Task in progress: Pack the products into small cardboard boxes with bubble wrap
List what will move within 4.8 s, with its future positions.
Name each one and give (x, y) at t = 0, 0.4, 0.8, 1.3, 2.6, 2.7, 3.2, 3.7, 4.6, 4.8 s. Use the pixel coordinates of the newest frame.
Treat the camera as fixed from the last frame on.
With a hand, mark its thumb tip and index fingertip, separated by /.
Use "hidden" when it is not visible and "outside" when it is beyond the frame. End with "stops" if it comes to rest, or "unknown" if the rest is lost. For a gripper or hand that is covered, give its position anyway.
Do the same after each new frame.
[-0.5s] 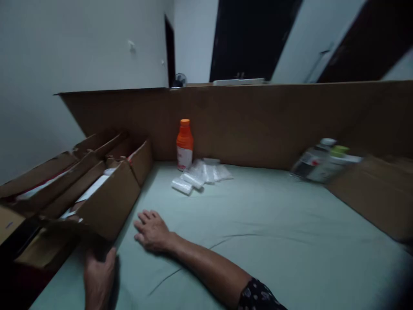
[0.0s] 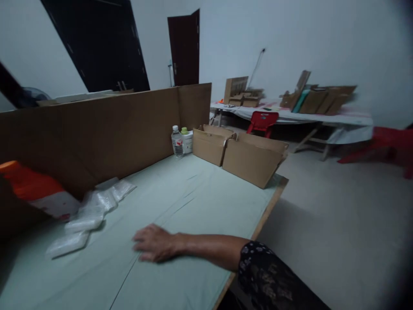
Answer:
small cardboard box with white product carton: (254, 159) (255, 161) (247, 173) (132, 232) (145, 209) (144, 209) (136, 209) (120, 217) stops
clear bubble wrap strip: (68, 245) (68, 245) (68, 245) (68, 245) (76, 238) (75, 240) outside outside outside outside
clear bubble wrap strip: (84, 224) (84, 224) (84, 224) (84, 224) (84, 224) (80, 224) (73, 283) (68, 235) stops
right hand: (140, 259)/(138, 250) (232, 151)/(233, 147) (229, 172)/(235, 171) (117, 240)/(115, 242) (160, 201)/(159, 194) unknown

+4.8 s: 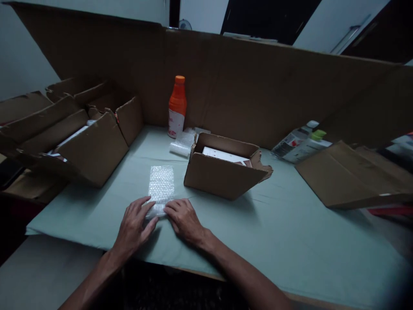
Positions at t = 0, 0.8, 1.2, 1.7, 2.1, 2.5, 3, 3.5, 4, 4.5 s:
clear bubble wrap strip: (161, 193) (170, 221) (168, 212) (179, 234) (194, 220) (228, 186) (208, 146) (195, 146) stops
left hand: (154, 215)/(156, 204) (152, 231)/(158, 221) (157, 216)/(155, 207) (176, 223)/(169, 202) (197, 225)/(195, 217) (189, 194)/(191, 192) (186, 192)/(187, 178) (185, 190)/(187, 179) (186, 191)/(189, 182) (186, 190)/(188, 182)
right hand: (168, 218)/(162, 213) (174, 231)/(168, 227) (172, 226)/(169, 219) (181, 238)/(179, 215) (205, 215)/(204, 204) (240, 184)/(237, 181) (212, 143)/(213, 144) (197, 150)/(202, 154) (196, 154)/(203, 157) (193, 150)/(198, 151)

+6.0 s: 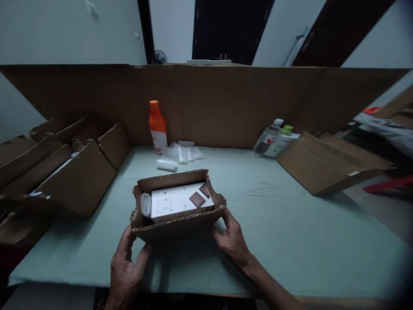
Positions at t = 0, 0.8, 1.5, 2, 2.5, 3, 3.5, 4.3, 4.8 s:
small cardboard box with white product carton: (177, 207) (126, 179) (126, 146) stops
small cardboard box with white and purple packs: (326, 164) (326, 164) (326, 164) (326, 164) (362, 165) (329, 174) (222, 202) (200, 173) (201, 171)
left hand: (147, 238)/(138, 221) (133, 223)/(119, 208) (141, 166)/(136, 165) (147, 195)/(142, 186) (163, 215)/(161, 209) (168, 214)/(167, 207) (167, 224)/(159, 209) (173, 186)/(173, 180) (166, 169)/(166, 160)
right hand: (210, 219)/(208, 203) (153, 185)/(153, 167) (147, 185)/(141, 172) (141, 195)/(141, 194) (311, 162)/(304, 158) (314, 160)/(313, 165) (247, 217)/(235, 220) (226, 179)/(218, 176) (224, 180)/(220, 176)

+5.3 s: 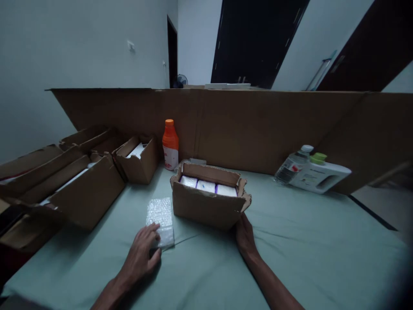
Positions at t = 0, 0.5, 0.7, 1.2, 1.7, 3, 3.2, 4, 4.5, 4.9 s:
clear bubble wrap strip: (161, 223) (161, 236) (166, 245) (168, 276) (159, 274) (153, 233) (151, 232) (150, 238) (149, 248) (149, 265)
left hand: (155, 247)/(159, 241) (149, 265)/(156, 251) (158, 296)/(170, 277) (153, 250)/(151, 236) (148, 220)/(153, 208) (132, 262)/(133, 243) (135, 281)/(141, 262) (140, 269)/(143, 252) (137, 265)/(140, 249) (133, 279)/(140, 261)
right hand: (235, 210)/(228, 208) (255, 233)/(248, 227) (203, 261)/(197, 255) outside/(166, 288) outside (155, 276)/(149, 265) (155, 267)/(150, 264) (157, 269)/(152, 262) (157, 280)/(151, 263) (156, 280)/(151, 265)

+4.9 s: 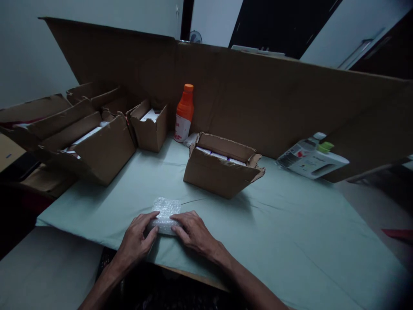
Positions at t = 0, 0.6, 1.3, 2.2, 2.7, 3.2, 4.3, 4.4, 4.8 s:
small cardboard box with white and purple packs: (221, 166) (221, 166) (221, 166) (223, 167) (214, 177) (212, 184) stops
clear bubble wrap strip: (166, 217) (161, 214) (177, 217) (216, 197) (262, 207) (245, 181) (221, 177) stops
left hand: (155, 225)/(160, 213) (154, 219)/(143, 203) (171, 212)/(161, 195) (195, 165)/(202, 166) (186, 191)/(191, 193) (181, 198)/(187, 199) (217, 188)/(214, 183) (211, 184)/(205, 180) (216, 183)/(219, 182)
right hand: (174, 227)/(169, 217) (172, 222)/(167, 214) (182, 220)/(180, 216) (223, 203)/(217, 201) (275, 220)/(263, 209) (248, 185)/(246, 173) (226, 183)/(221, 185) stops

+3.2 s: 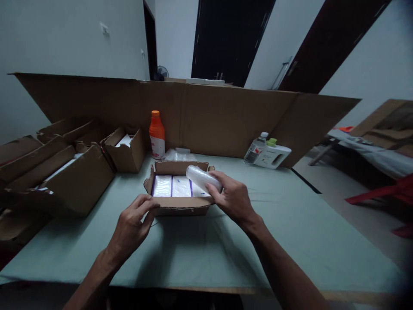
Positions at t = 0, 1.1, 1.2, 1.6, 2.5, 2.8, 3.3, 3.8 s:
clear bubble wrap strip: (203, 180) (188, 185) (185, 186) (187, 186) (179, 186) (179, 187) (180, 185) (105, 173)
left hand: (154, 207)/(160, 207) (188, 192)/(186, 188) (182, 190)/(178, 188) (185, 188)/(188, 186) (158, 186)/(163, 186) (154, 186)/(158, 183) (158, 186)/(159, 188) (130, 193)/(126, 186)
right hand: (206, 182)/(205, 174) (196, 186)/(193, 189) (197, 186)/(194, 190) (197, 185)/(195, 189) (209, 182)/(209, 185) (207, 180)/(207, 184) (206, 181)/(206, 184) (243, 191)/(241, 185)

